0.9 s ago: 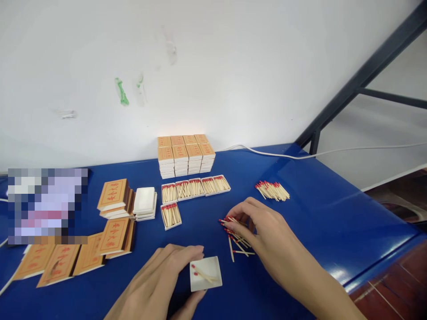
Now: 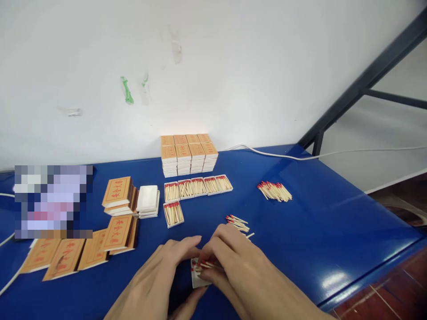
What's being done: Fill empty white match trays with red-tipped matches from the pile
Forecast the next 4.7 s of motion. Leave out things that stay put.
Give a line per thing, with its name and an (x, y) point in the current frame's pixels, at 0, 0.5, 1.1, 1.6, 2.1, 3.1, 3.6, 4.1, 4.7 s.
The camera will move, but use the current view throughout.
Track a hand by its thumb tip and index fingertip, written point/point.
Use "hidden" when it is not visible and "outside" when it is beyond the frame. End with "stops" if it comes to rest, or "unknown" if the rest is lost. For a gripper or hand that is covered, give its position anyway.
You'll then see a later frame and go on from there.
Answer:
white match tray: (203, 273) (205, 270) (206, 271) (207, 271) (207, 269) (201, 264) (202, 266) (204, 270) (202, 265)
left hand: (207, 275)/(202, 248) (191, 282)/(199, 244) (203, 280)/(199, 242) (201, 279)/(199, 251) (198, 275)/(205, 261) (195, 271)/(196, 242) (195, 267)/(194, 235) (199, 273)/(199, 240) (191, 267)/(190, 237)
right hand: (208, 264)/(203, 276) (208, 274)/(199, 261) (223, 265)/(208, 265) (226, 268)/(214, 265) (223, 275)/(214, 268) (233, 268)/(220, 239) (228, 276)/(213, 248) (224, 279)/(210, 256) (241, 241)/(231, 225)

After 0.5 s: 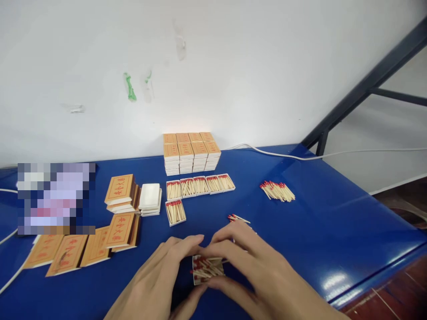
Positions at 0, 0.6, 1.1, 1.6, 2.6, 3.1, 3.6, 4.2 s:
left hand: (193, 281)/(201, 243) (205, 279)/(202, 241) (203, 278)/(201, 250) (200, 274)/(207, 260) (197, 269)/(199, 241) (197, 266)/(197, 234) (201, 272)/(201, 238) (193, 266)/(193, 236)
right hand: (210, 273)/(202, 259) (225, 264)/(211, 264) (229, 268)/(216, 264) (225, 275)/(217, 267) (236, 268)/(223, 238) (230, 275)/(215, 247) (226, 278)/(212, 255) (244, 241)/(234, 224)

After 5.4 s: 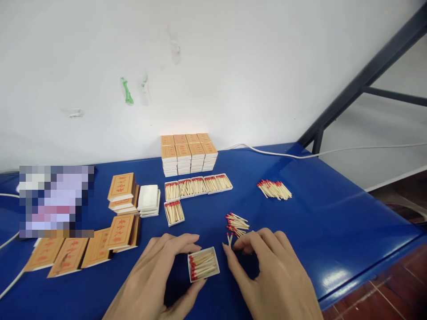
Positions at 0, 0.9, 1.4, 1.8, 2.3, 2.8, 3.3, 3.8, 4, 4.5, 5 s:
bunch of red-tipped matches: (238, 228) (238, 231) (239, 231) (237, 231) (240, 238) (239, 234) (238, 224) (237, 225) (238, 225) (244, 234) (202, 263)
left hand: (194, 270)/(196, 240) (194, 269)/(196, 238) (194, 270)/(196, 239) (192, 270)/(194, 239) (193, 270)/(196, 241) (194, 269)/(195, 238) (203, 265)/(198, 233) (194, 269)/(196, 238) (194, 269)/(195, 238) (194, 270)/(196, 239) (191, 267)/(197, 238)
right hand: (230, 246)/(239, 253) (253, 232)/(246, 236) (240, 242)/(246, 233) (248, 240)/(248, 246) (246, 262)/(243, 244) (241, 246)/(244, 229) (237, 229)/(237, 220) (237, 223)/(239, 228) (240, 222)/(240, 229) (244, 232)/(247, 242) (217, 257)/(206, 264)

